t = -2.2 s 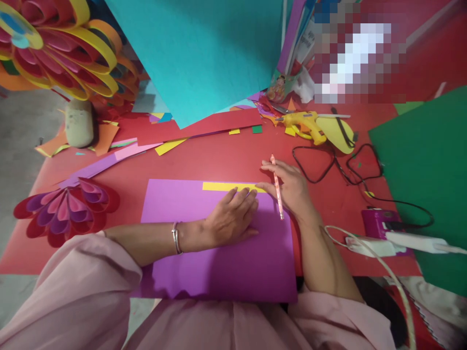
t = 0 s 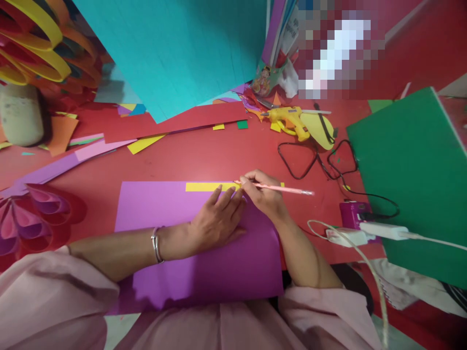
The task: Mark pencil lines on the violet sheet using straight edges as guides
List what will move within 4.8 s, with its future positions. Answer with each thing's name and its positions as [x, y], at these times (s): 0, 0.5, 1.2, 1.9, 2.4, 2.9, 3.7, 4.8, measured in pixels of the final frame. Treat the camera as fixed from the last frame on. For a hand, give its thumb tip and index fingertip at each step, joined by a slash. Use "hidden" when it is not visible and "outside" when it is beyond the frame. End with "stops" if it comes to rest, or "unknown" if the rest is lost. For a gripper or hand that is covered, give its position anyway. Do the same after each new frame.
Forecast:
pink patterned pencil: [275, 188] [274, 187] [274, 188] [279, 187] [287, 182] [287, 182] [286, 181] [305, 187]
right hand: [242, 177]/[243, 185] [241, 178]/[242, 186] [240, 178]/[241, 186] [245, 176]/[245, 185] [253, 173]/[254, 185] [252, 174]/[253, 184] [252, 173]/[253, 184] [271, 174]/[270, 183]

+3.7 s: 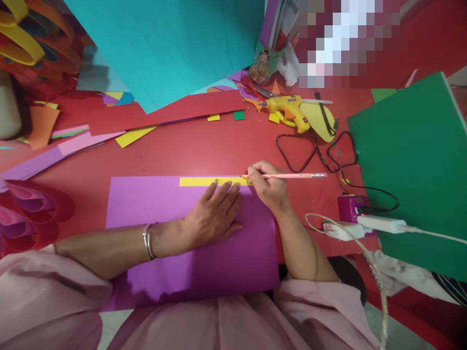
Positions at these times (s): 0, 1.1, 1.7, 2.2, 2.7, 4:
pink patterned pencil: [285, 175] [304, 181] [296, 182] [295, 183] [295, 183] [313, 182]
right hand: [249, 167]/[250, 178] [269, 167]/[267, 177] [262, 170]/[262, 181] [263, 170]/[261, 181] [262, 170]/[262, 180] [279, 168]/[277, 179]

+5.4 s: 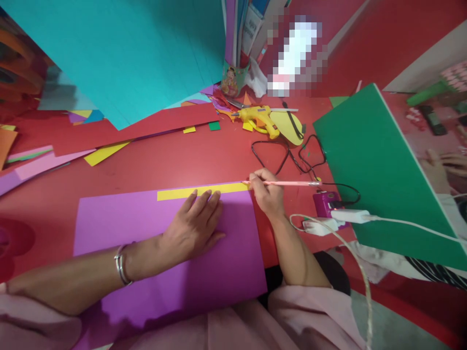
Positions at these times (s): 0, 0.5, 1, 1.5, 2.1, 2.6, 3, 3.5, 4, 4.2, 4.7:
pink patterned pencil: [282, 183] [282, 183] [282, 183] [281, 183] [283, 189] [260, 154] [262, 144] [245, 154] [238, 161] stops
left hand: [223, 230]/[221, 206] [222, 230]/[222, 205] [223, 230]/[221, 204] [222, 230]/[222, 205] [223, 230]/[222, 206] [225, 231]/[223, 205] [223, 229]/[220, 214] [223, 226]/[225, 211] [223, 223]/[224, 208] [219, 216]/[217, 206] [211, 200]/[206, 189]
right hand: [252, 174]/[252, 185] [252, 174]/[251, 186] [251, 174]/[251, 185] [251, 174]/[250, 184] [255, 170]/[250, 173] [246, 173]/[246, 173] [267, 166]/[258, 164] [259, 165]/[256, 154] [263, 173]/[258, 171] [254, 177]/[250, 173] [236, 186]/[240, 178]

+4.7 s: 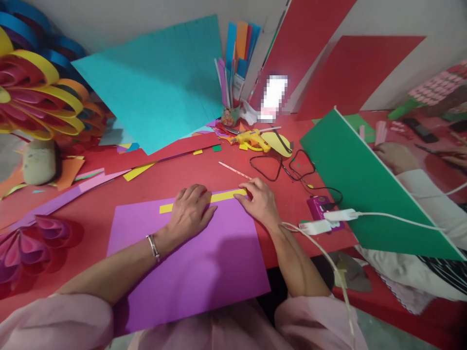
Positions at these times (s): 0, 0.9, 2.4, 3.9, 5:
long yellow paper strip: [209, 198] [210, 196] [210, 195] [183, 187] [183, 186]
violet paper sheet: [187, 258] [187, 258] [187, 258] [190, 249] [198, 251]
left hand: [215, 205]/[211, 196] [214, 203]/[212, 196] [213, 201]/[213, 194] [178, 239]/[181, 219] [177, 193]/[178, 188]
right hand: [236, 194]/[239, 187] [241, 189]/[240, 185] [239, 192]/[240, 192] [221, 235]/[220, 209] [210, 239]/[210, 216]

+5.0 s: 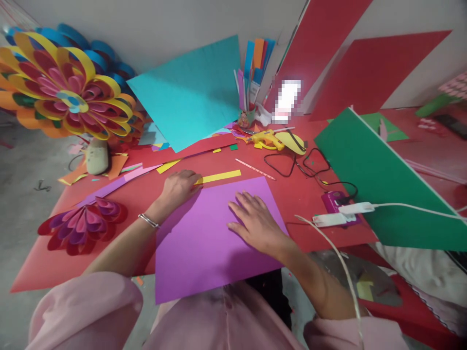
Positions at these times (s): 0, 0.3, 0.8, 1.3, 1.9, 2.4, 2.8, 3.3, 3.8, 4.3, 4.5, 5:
long yellow paper strip: [205, 179] [206, 179] [208, 182] [206, 178] [224, 197] [226, 192] [228, 191] [231, 189] stops
left hand: [199, 185]/[200, 181] [204, 184]/[203, 180] [205, 185]/[202, 182] [201, 180]/[201, 176] [199, 209]/[205, 207] [212, 223]/[213, 205] stops
right hand: [229, 224]/[228, 205] [224, 189]/[219, 181] [235, 175]/[237, 175] [238, 168]/[236, 171] [257, 193]/[261, 180] [244, 205]/[248, 190] [249, 201]/[252, 188] [251, 201]/[253, 186] stops

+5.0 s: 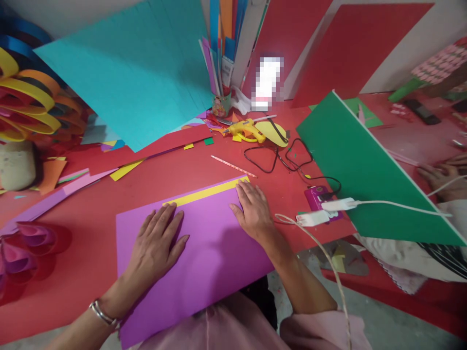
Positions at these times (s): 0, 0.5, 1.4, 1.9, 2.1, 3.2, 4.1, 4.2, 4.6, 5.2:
right hand: [231, 203]/[235, 184] [231, 203]/[234, 183] [232, 204]/[235, 185] [232, 204]/[234, 183] [232, 203]/[235, 184] [233, 204]/[235, 186] [231, 214]/[233, 192] stops

